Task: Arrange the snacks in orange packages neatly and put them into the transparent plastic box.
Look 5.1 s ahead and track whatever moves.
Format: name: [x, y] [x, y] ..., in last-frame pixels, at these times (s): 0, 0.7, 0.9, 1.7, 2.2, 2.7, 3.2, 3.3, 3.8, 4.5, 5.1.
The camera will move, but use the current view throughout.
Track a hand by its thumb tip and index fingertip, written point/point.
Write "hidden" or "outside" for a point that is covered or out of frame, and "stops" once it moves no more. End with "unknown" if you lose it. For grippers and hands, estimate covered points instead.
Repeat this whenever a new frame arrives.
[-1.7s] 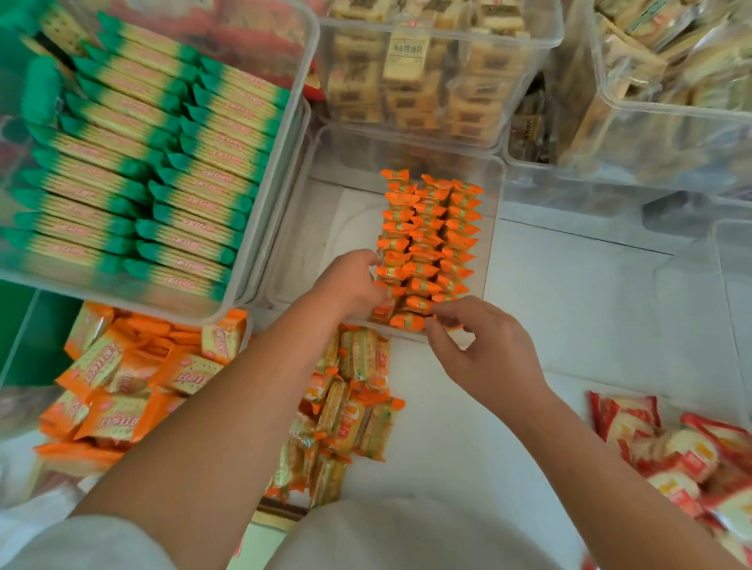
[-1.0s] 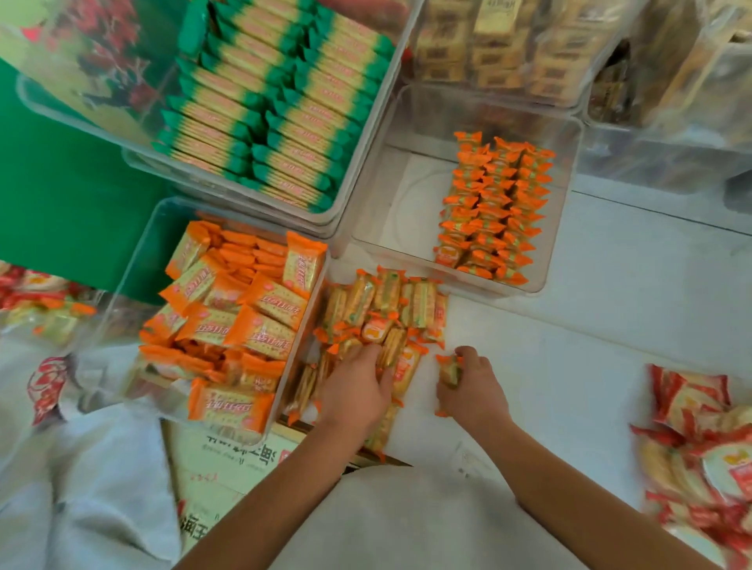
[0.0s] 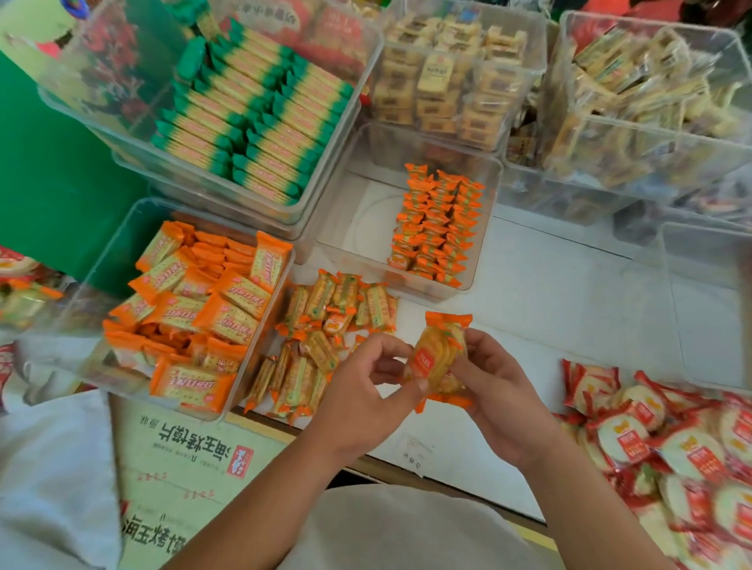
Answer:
orange snack packet: [451, 353] [414, 359] [414, 375] [432, 360] [442, 355] [445, 328] [436, 272] [429, 233] [405, 157] [396, 162] [397, 165]
orange snack packet: [428, 360] [399, 391] [393, 393] [416, 363] [429, 361] [438, 333] [426, 260] [419, 217] [403, 143] [398, 157] hidden
orange snack packet: hidden hidden [312, 348] [327, 346] [377, 349] [429, 340] [416, 269] [412, 230] [399, 166] [396, 191] [394, 198]
left hand: [424, 382]/[409, 352] [403, 382]/[386, 330] [390, 382]/[375, 348] [332, 349]/[328, 350] [381, 371]/[365, 344] [442, 366]/[428, 355] [432, 285]/[416, 259] [427, 252]/[407, 224] [396, 171]/[381, 139] [396, 198]/[382, 177] [385, 200]/[379, 184]
right hand: [450, 356]/[441, 339] [419, 363]/[406, 345] [419, 368]/[403, 356] [421, 346]/[428, 338] [433, 345]/[439, 334] [460, 315]/[432, 300] [420, 250]/[416, 236] [414, 231]/[425, 202] [398, 172]/[407, 142] [396, 181]/[395, 149] [435, 205]/[435, 197]

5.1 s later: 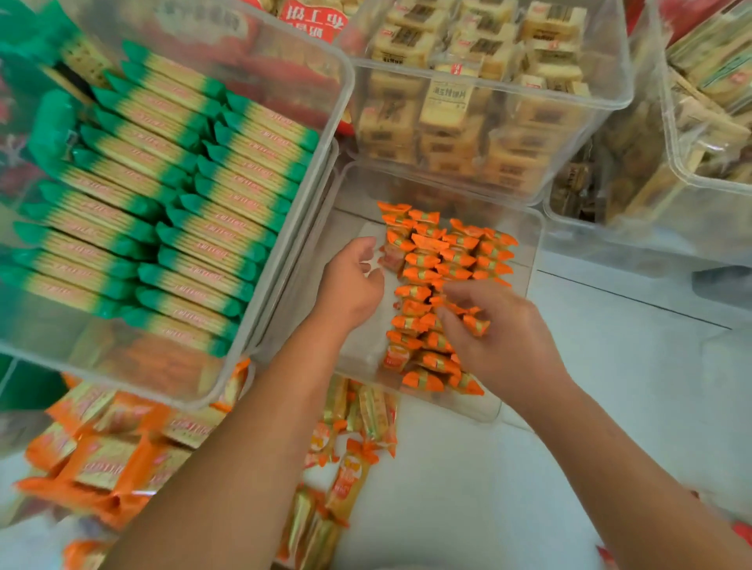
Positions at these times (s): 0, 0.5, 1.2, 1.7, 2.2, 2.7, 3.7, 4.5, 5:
orange snack packet: [348, 479] [345, 470] [366, 474] [399, 396] [405, 361] [401, 367] [395, 335] hidden hidden
orange snack packet: hidden hidden hidden [347, 492] [347, 492] [347, 492] [431, 481] outside outside
orange snack packet: hidden hidden hidden hidden hidden hidden [363, 480] outside outside
left hand: [379, 270]/[372, 244] [359, 451]/[357, 440] [346, 475]/[376, 465] [375, 407]/[364, 372] [402, 359]/[413, 343] [402, 363]/[397, 356] [370, 507]/[351, 489] outside outside
right hand: [444, 311]/[444, 292] [382, 471]/[381, 438] [397, 458]/[390, 425] [439, 407]/[443, 390] [499, 410]/[497, 399] [470, 434]/[466, 424] [429, 493]/[444, 469] outside outside

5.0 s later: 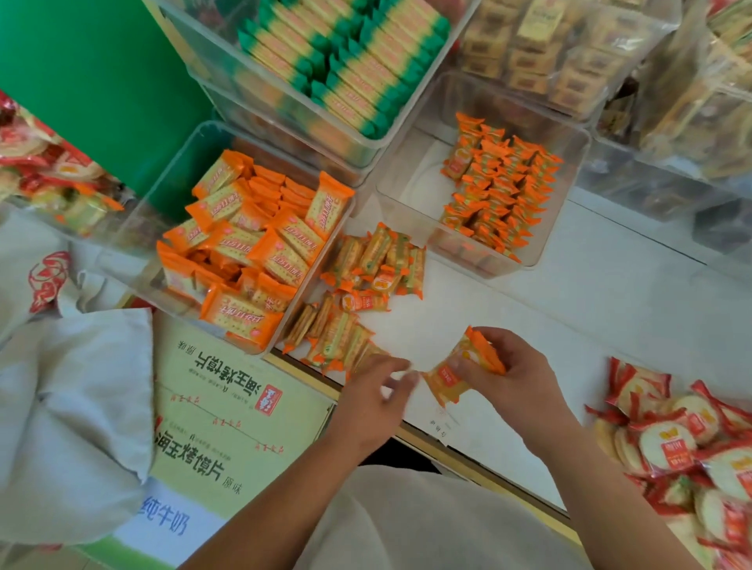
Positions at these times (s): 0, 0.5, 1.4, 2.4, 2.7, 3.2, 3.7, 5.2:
shallow transparent plastic box: [484, 174] [484, 174] [484, 174] [484, 174] [484, 174] [515, 184] [515, 193] [515, 193]
orange snack packet: [472, 356] [522, 361] [550, 330] [519, 166] [528, 170] [549, 157] [478, 150] hidden
orange snack packet: [454, 373] [493, 375] [523, 352] [502, 181] [511, 186] [529, 175] [474, 168] hidden
orange snack packet: [368, 358] [395, 365] [520, 360] [491, 187] [500, 193] [513, 185] [470, 184] [472, 204]
left hand: [411, 377]/[408, 366] [395, 379]/[387, 358] [523, 353]/[520, 294] [498, 215]/[496, 163] [460, 200]/[450, 219] [499, 218]/[494, 242] [456, 187]/[447, 168] [422, 229]/[430, 221]
right hand: [455, 359]/[467, 337] [508, 357]/[516, 337] [541, 319]/[529, 305] [496, 164]/[504, 151] [510, 171]/[528, 157] [528, 163]/[552, 142] [461, 190]/[474, 147] [453, 276]/[451, 270]

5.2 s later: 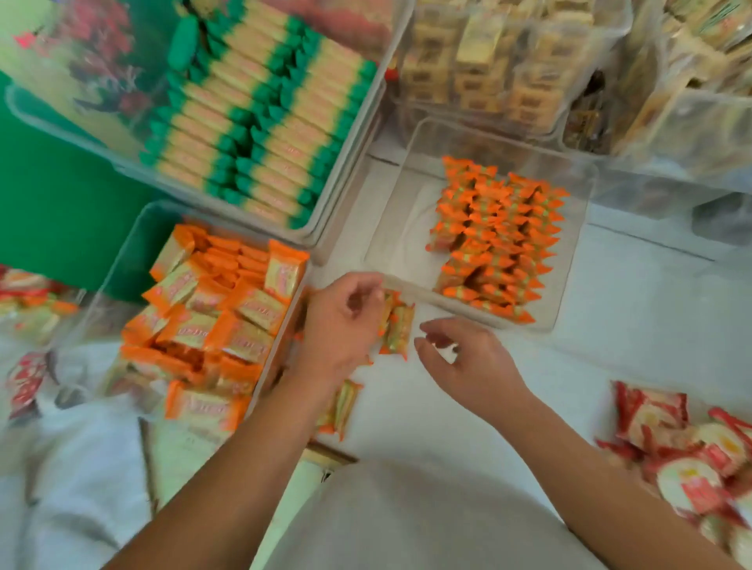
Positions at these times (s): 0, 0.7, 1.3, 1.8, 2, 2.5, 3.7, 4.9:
orange snack packet: hidden hidden [455, 370] [461, 379] [472, 386] [501, 441] [444, 429] [473, 278]
orange snack packet: hidden hidden [374, 410] [378, 414] [382, 418] [450, 436] [430, 442] [460, 284]
orange snack packet: hidden hidden hidden [387, 381] [387, 381] [387, 381] [391, 388] [443, 292]
left hand: [378, 294]/[385, 285] [330, 420]/[320, 371] [362, 420]/[357, 386] [378, 432]/[366, 409] [381, 443]/[369, 423] [460, 466]/[427, 461] [371, 419]/[369, 392] [432, 297]/[438, 277]
right hand: [419, 340]/[420, 328] [350, 356]/[351, 310] [441, 389]/[448, 357] [449, 385]/[474, 369] [465, 401]/[479, 379] [515, 441]/[484, 430] [432, 425]/[448, 397] [486, 237]/[465, 235]

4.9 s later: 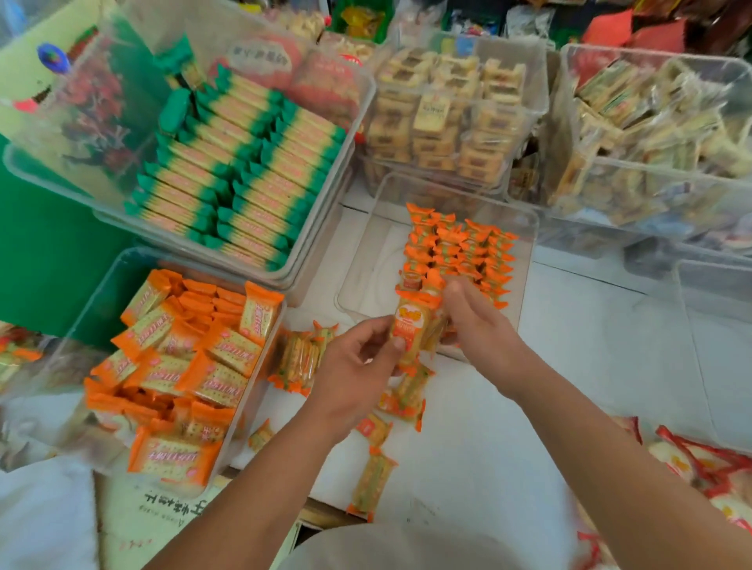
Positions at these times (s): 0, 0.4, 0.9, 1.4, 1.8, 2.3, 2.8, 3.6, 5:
orange snack packet: [432, 315] [417, 242] [393, 285] [411, 267] hidden hidden hidden hidden hidden
orange snack packet: [422, 321] [408, 252] [393, 295] [408, 283] hidden hidden hidden hidden hidden
orange snack packet: [371, 484] [371, 484] [371, 484] [371, 484] [371, 484] [371, 484] [371, 484] [371, 484] [375, 467]
orange snack packet: [409, 329] [397, 265] [392, 304] [406, 296] [413, 303] [403, 312] stops
orange snack packet: [412, 385] [412, 385] [412, 385] [412, 385] [412, 385] [414, 385] [442, 398] [465, 433] [466, 448]
orange snack packet: [261, 436] [261, 436] [261, 436] [261, 436] [261, 436] [261, 436] [279, 438] [373, 471] [454, 484]
orange snack packet: [402, 408] [402, 408] [402, 408] [402, 408] [402, 408] [392, 401] [414, 421] [417, 435] [417, 435]
left hand: [398, 334]/[403, 315] [392, 269]/[393, 259] [372, 294]/[381, 279] [406, 306]/[397, 263] [407, 316]/[410, 297] [347, 329]/[349, 321] [300, 466]/[288, 450] [364, 476]/[366, 449] [383, 499]/[363, 471]
right hand: [441, 278]/[424, 277] [394, 266]/[408, 232] [388, 316]/[390, 277] [418, 292]/[422, 261] [450, 296]/[451, 281] [397, 405]/[399, 385] [420, 434]/[423, 428] [472, 459]/[469, 436] [451, 470]/[463, 449]

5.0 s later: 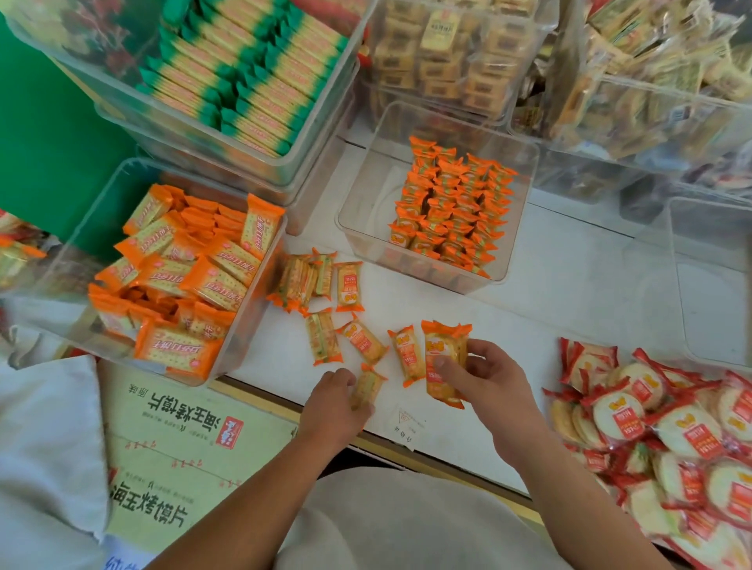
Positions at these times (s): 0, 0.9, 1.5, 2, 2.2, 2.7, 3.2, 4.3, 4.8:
orange snack packet: [367, 388] [417, 336] [398, 267] [416, 202] [424, 193] [410, 137] [394, 163] [397, 171] [397, 171]
orange snack packet: [454, 356] [481, 331] [429, 258] [437, 195] [441, 181] [431, 122] [397, 144] hidden hidden
orange snack packet: [441, 365] [473, 339] [419, 254] [426, 185] [433, 173] [421, 117] [395, 147] hidden hidden
left hand: [373, 404]/[356, 382] [420, 339]/[427, 324] [400, 254]/[395, 220] [423, 189]/[432, 177] [432, 183]/[427, 150] [411, 144]/[395, 117] [392, 160]/[389, 157] [360, 214]/[368, 210] [340, 330]/[310, 324]
right hand: [438, 358]/[451, 346] [470, 331]/[483, 313] [421, 253]/[442, 212] [431, 190]/[454, 173] [430, 171]/[443, 146] [412, 135]/[424, 108] [390, 167]/[400, 130] [413, 227]/[409, 240] [400, 366]/[416, 358]

